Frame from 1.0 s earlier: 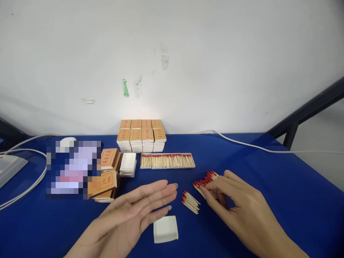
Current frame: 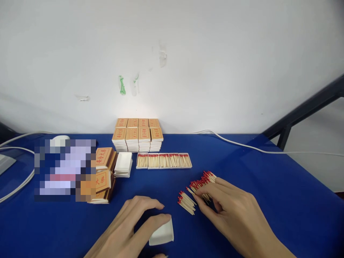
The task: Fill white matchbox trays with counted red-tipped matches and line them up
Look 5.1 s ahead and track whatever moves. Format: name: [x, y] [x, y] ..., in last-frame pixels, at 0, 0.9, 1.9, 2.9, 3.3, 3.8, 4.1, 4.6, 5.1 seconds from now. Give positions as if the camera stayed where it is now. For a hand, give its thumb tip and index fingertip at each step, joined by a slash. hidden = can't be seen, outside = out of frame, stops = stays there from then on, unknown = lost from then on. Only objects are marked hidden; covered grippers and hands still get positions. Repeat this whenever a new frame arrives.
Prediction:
small bunch of red-tipped matches: [187, 203] [187, 203] [187, 203] [187, 203] [187, 203] [187, 203] [180, 207] [181, 203] [184, 198]
single red-tipped match: [191, 192] [189, 195] [188, 203] [190, 206] [190, 206] [188, 204] hidden hidden hidden
left hand: [155, 244]/[169, 219] [154, 242]/[168, 217] [152, 244]/[168, 216] [152, 243]/[169, 217] [151, 242]/[169, 219] [151, 241]/[169, 218] [151, 243]/[168, 218] [149, 241]/[167, 217] [149, 238]/[167, 215]
right hand: [203, 191]/[199, 199] [195, 194]/[200, 206] [195, 199]/[197, 209] [194, 202]/[196, 210] [195, 213]/[193, 207] [194, 209]/[191, 207] [186, 205]/[191, 208] [181, 198]/[189, 203] [183, 192]/[191, 201]

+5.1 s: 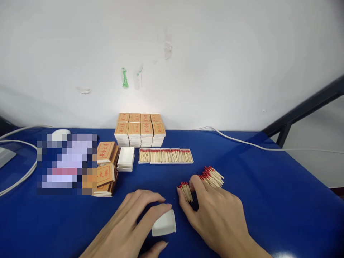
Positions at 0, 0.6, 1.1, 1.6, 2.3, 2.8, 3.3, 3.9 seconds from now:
left hand: [152, 229]/[169, 207] [152, 229]/[169, 208] [153, 229]/[169, 209] [152, 227]/[168, 205] [161, 221]/[168, 203] [155, 221]/[167, 203] stops
right hand: [184, 186]/[192, 194] [203, 187]/[200, 186] [201, 186]/[200, 192] [197, 170]/[194, 170] [201, 183]/[207, 194] [203, 184]/[204, 193] [206, 183]/[202, 186] [208, 184]/[200, 182]

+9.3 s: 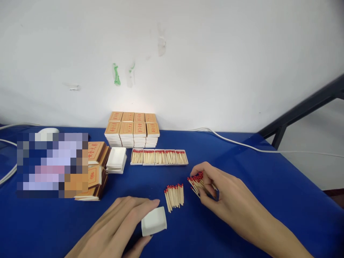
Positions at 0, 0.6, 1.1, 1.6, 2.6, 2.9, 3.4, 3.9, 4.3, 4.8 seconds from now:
single red-tipped match: hidden hidden [189, 187] [187, 186] [180, 195] [180, 198] [180, 193] [178, 198] hidden hidden
right hand: [203, 188]/[192, 179] [199, 188]/[200, 194] [201, 191]/[202, 198] [203, 189]/[200, 198] [195, 200]/[192, 204] [195, 203]/[189, 205] [193, 200]/[193, 207] [188, 202]/[189, 197] [182, 213]/[179, 182] [182, 198]/[184, 186]

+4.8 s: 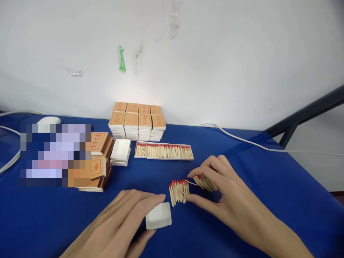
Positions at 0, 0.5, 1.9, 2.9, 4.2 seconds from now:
single red-tipped match: [191, 183] [191, 182] [181, 188] hidden hidden
left hand: [149, 222]/[164, 202] [150, 222]/[164, 202] [148, 220]/[165, 199] [152, 236]/[170, 192] [150, 222]/[165, 198]
right hand: [187, 192]/[189, 180] [195, 181]/[196, 185] [185, 186]/[186, 198] [194, 183]/[196, 195] [200, 178]/[202, 187]

